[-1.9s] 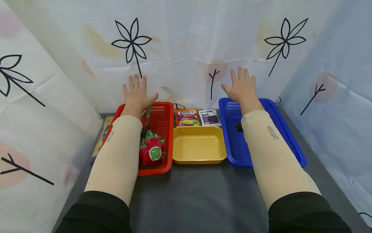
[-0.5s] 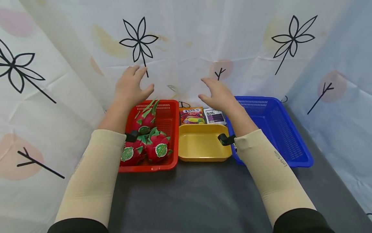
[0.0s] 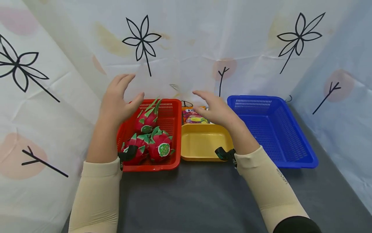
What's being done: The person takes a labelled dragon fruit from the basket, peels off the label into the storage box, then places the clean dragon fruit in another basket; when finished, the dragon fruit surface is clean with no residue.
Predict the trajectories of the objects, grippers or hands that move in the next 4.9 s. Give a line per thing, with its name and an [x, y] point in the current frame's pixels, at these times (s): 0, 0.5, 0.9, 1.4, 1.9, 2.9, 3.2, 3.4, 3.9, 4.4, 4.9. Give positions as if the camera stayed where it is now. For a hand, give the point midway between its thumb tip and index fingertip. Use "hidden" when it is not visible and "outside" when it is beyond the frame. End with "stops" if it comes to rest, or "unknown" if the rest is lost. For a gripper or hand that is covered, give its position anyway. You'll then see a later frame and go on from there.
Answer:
red dragon fruit: [161, 146] [161, 146] [161, 146] [161, 146] [160, 146] [157, 147] [155, 144] [155, 139] [163, 134] [189, 143] [203, 165]
round green and white label: [164, 150] [164, 150] [164, 150] [164, 150] [163, 150] [155, 150] [153, 146] [153, 142] [163, 137] [187, 145] [203, 168]
left hand: [137, 83] [123, 109] [116, 131] [110, 146] [110, 153] [108, 155] stops
right hand: [192, 99] [183, 116] [177, 127] [169, 137] [164, 143] [160, 144] [160, 141] [161, 137] [173, 131] [201, 141] [216, 166]

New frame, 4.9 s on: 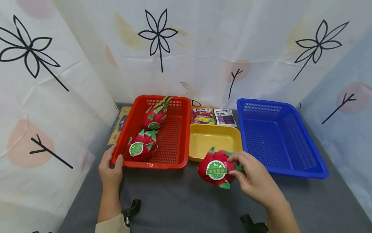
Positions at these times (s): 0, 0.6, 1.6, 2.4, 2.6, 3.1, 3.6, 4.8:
red dragon fruit: [217, 168] [212, 181] [210, 180] stops
round green and white label: [216, 170] [209, 182] [207, 181] stops
left hand: [115, 150] [116, 150] [128, 153] [181, 170] [191, 177] [202, 182] stops
right hand: [230, 169] [221, 183] [218, 181] [218, 181] [218, 182] [218, 181] [217, 180] [211, 181]

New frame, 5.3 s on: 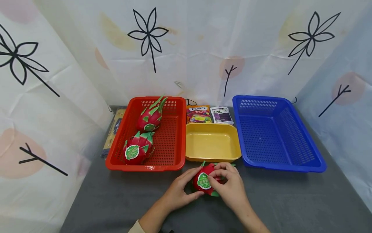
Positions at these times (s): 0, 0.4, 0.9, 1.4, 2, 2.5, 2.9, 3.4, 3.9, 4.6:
round green and white label: [204, 181] [203, 175] [202, 156] [198, 125] [193, 126] [191, 140] [190, 147] stops
right hand: [208, 179] [208, 174] [208, 151] [204, 121] [197, 124] [193, 137] [191, 144] [191, 142] [201, 127] [254, 127]

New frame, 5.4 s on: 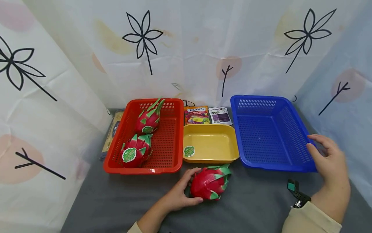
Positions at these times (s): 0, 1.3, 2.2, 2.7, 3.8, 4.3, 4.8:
red dragon fruit: [209, 183] [228, 191] [269, 145] [269, 145] [265, 151] [261, 152] [261, 152]
left hand: [201, 185] [211, 186] [259, 143] [267, 143] [264, 149] [268, 144] [236, 135]
right hand: [309, 139] [315, 143] stops

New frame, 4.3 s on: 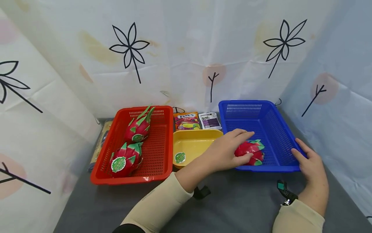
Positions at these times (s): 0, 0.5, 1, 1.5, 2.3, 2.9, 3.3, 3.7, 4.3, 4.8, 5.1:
left hand: [253, 145] [220, 137] [171, 137] [115, 144] [92, 158] [96, 157] stops
right hand: [297, 143] [298, 143] [299, 143] [297, 143] [298, 143] [300, 138] [266, 128] [220, 129] [176, 137] [142, 153] [132, 160]

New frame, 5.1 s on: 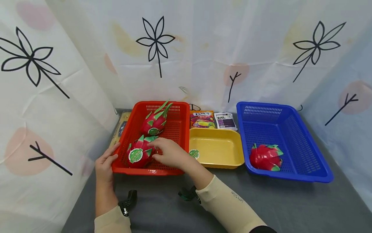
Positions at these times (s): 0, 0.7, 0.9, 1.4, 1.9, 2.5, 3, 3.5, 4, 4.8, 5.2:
red dragon fruit: [142, 151] [142, 151] [144, 150] [148, 140] [175, 140] [210, 162] [221, 187] [229, 191] [222, 184] stops
left hand: [114, 148] [113, 148] [113, 148] [114, 148] [114, 148] [113, 147] [114, 147] [114, 147] [112, 148] [142, 151] [179, 166]
right hand: [149, 153] [146, 152] [149, 148] [157, 140] [189, 144] [225, 171] [237, 194] [243, 199] [230, 192] stops

